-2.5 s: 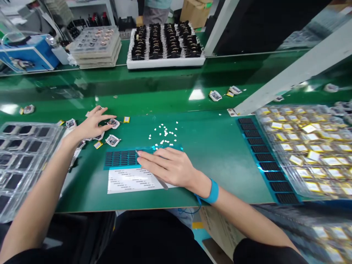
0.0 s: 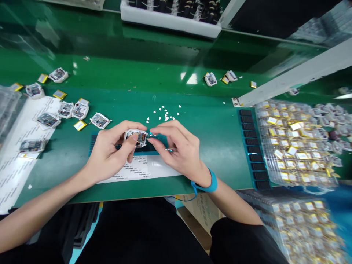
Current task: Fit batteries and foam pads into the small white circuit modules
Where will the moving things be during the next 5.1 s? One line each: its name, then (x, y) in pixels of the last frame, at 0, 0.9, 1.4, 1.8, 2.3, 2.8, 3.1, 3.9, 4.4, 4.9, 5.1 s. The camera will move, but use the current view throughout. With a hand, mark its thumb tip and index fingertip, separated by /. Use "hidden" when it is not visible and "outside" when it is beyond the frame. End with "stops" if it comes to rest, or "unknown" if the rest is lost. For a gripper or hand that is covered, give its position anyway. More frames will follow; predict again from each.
white circuit module with wired battery: (136, 138) (139, 142) (139, 142) (138, 141) (141, 145) (144, 150) (145, 148) (146, 144) (143, 159) (141, 163) (140, 163)
metal tweezers: (168, 150) (163, 131) (156, 149) (156, 156) (157, 166) (165, 152) (166, 145) (192, 128) (171, 127) (160, 151) (159, 152)
left hand: (138, 134)/(146, 132) (143, 137)/(148, 137) (142, 140)/(141, 137) (141, 140)/(139, 136) (140, 142)/(139, 141) (144, 148)/(143, 143) (146, 149)/(145, 141) (145, 143)/(144, 144) (144, 160)/(136, 149) (140, 166)/(138, 166) (141, 164)/(133, 166)
right hand: (152, 139)/(150, 135) (165, 127)/(155, 117) (156, 135)/(148, 133) (158, 136)/(150, 134) (153, 142)/(149, 139) (147, 145)/(147, 145) (149, 144)/(148, 146) (191, 109)/(172, 127) (159, 126)/(155, 136) (148, 149)/(151, 163) (147, 157)/(156, 169)

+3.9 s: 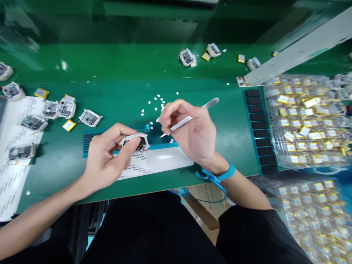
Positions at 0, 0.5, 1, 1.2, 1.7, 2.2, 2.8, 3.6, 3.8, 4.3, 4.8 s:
white circuit module with wired battery: (136, 143) (132, 162) (134, 163) (134, 163) (135, 164) (143, 153) (143, 155) (143, 152) (120, 128) (125, 130) (135, 153)
metal tweezers: (190, 117) (165, 119) (157, 147) (155, 147) (156, 141) (169, 124) (166, 124) (171, 122) (190, 119) (165, 137) (157, 145)
left hand: (138, 139)/(138, 141) (139, 159)/(128, 148) (137, 164)/(135, 163) (137, 162)/(130, 164) (136, 162)/(128, 166) (149, 161)/(149, 156) (148, 161)/(151, 159) (142, 147)/(150, 150) (124, 131)/(132, 123) (123, 130)/(133, 125) (135, 153)/(139, 154)
right hand: (187, 95)/(166, 119) (151, 119)/(149, 131) (143, 145)/(149, 160) (143, 154)/(155, 166) (144, 147)/(153, 158) (168, 109)/(157, 130) (159, 112)/(155, 132) (165, 115)/(158, 131) (184, 116)/(167, 125) (155, 142)/(147, 143) (146, 147)/(147, 146)

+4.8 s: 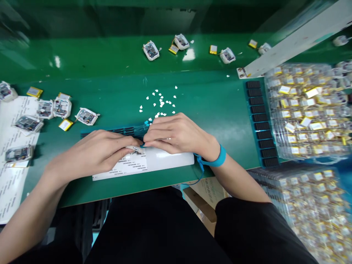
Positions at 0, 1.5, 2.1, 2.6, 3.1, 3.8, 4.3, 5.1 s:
white circuit module with wired battery: (135, 151) (109, 122) (117, 124) (115, 121) (111, 117) (15, 48) stops
white circuit module with wired battery: (151, 51) (151, 51) (151, 51) (151, 51) (151, 51) (151, 51) (121, 47) (132, 135)
metal tweezers: (157, 142) (158, 162) (153, 166) (154, 162) (160, 158) (152, 163) (152, 153) (155, 148)
left hand: (135, 150)/(139, 152) (125, 123)/(119, 125) (129, 125)/(124, 124) (130, 122)/(125, 109) (131, 122)/(124, 108) (100, 60)/(95, 59) (123, 58)/(113, 53) (136, 130)/(127, 125)
right hand: (145, 145)/(147, 143) (142, 154)/(139, 151) (141, 157)/(137, 154) (141, 155)/(136, 149) (141, 152)/(139, 143) (138, 159)/(136, 152) (142, 145)/(142, 139) (144, 134)/(141, 130)

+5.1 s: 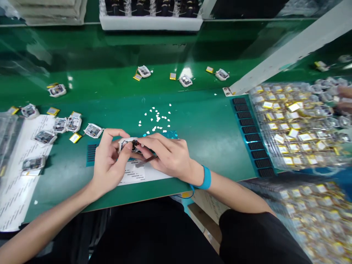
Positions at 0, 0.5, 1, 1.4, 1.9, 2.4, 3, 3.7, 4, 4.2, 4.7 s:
white circuit module with wired battery: (130, 146) (127, 146) (128, 153) (128, 149) (131, 151) (130, 150) (129, 154) (126, 166) (124, 170) (125, 171) (128, 169)
metal tweezers: (151, 158) (155, 157) (162, 156) (157, 140) (149, 162) (147, 161) (151, 150) (158, 146) (154, 142) stops
left hand: (134, 142)/(127, 138) (133, 144)/(133, 137) (136, 149)/(139, 149) (134, 144)/(137, 140) (137, 146)/(131, 146) (137, 147)/(132, 144) (134, 148)/(129, 149) unknown
right hand: (141, 145)/(139, 142) (146, 143)/(137, 144) (144, 144)/(140, 144) (166, 130)/(144, 123) (151, 144)/(137, 139) (147, 146)/(138, 142) (141, 147)/(132, 147) (148, 131)/(148, 154) (142, 133)/(149, 154) stops

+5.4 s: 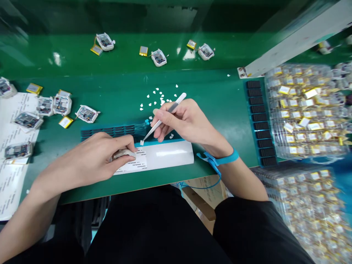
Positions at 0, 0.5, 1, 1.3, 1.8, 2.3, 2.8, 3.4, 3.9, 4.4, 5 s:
white circuit module with wired battery: (124, 154) (129, 140) (140, 138) (140, 137) (140, 138) (137, 141) (118, 137) (131, 154) (139, 156) (145, 159) (146, 159)
metal tweezers: (164, 117) (167, 111) (173, 110) (171, 110) (169, 110) (168, 111) (156, 129) (161, 137) (167, 132) hidden hidden
blue sheet of black foam strips: (131, 133) (131, 133) (131, 133) (131, 133) (131, 133) (131, 133) (131, 133) (131, 133) (143, 129) stops
small white label: (142, 142) (135, 136) (136, 136) (136, 135) (135, 135) hidden hidden hidden hidden hidden hidden
left hand: (131, 156)/(133, 157) (136, 146)/(141, 141) (147, 145)/(149, 128) (145, 145)/(149, 128) (145, 143)/(148, 128) (137, 138)/(144, 131) (118, 137)/(127, 137) (132, 153)/(140, 155) (127, 152)/(141, 151) (144, 153)/(145, 153) (146, 152)/(151, 145)
right hand: (151, 114)/(155, 131) (156, 108)/(156, 121) (161, 106)/(161, 118) (160, 106)/(161, 117) (158, 108)/(159, 119) (162, 103)/(161, 114) (146, 135)/(146, 141) (149, 140)/(148, 140) (154, 133)/(158, 137) unknown

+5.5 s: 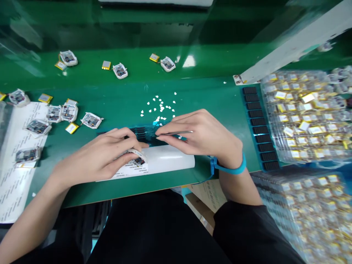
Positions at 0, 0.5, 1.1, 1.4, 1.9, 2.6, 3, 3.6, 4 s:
white circuit module with wired battery: (138, 157) (146, 159) (147, 160) (93, 100) (118, 116) (119, 121) (120, 122) (118, 116) (118, 116)
metal tweezers: (175, 133) (172, 135) (178, 133) (191, 132) (161, 157) (152, 160) (150, 163) (153, 158) (157, 157)
blue sheet of black foam strips: (146, 134) (147, 133) (146, 135) (138, 134) stops
small black foam strip: hidden hidden (145, 126) (146, 101) (131, 126) (126, 132) (125, 133) hidden hidden
left hand: (138, 156)/(143, 155) (147, 156)/(149, 152) (149, 159)/(150, 157) (94, 107)/(105, 110) (122, 119)/(117, 122) (122, 123)/(112, 129) (124, 124)/(114, 130) (124, 119)/(119, 119) (126, 120)/(117, 121)
right hand: (160, 138)/(158, 137) (157, 140)/(158, 139) (161, 133)/(156, 130) (167, 125)/(156, 120) (148, 151)/(140, 144) (138, 153)/(135, 146) (137, 155)/(133, 146) (140, 153)/(133, 145) (140, 153)/(133, 139)

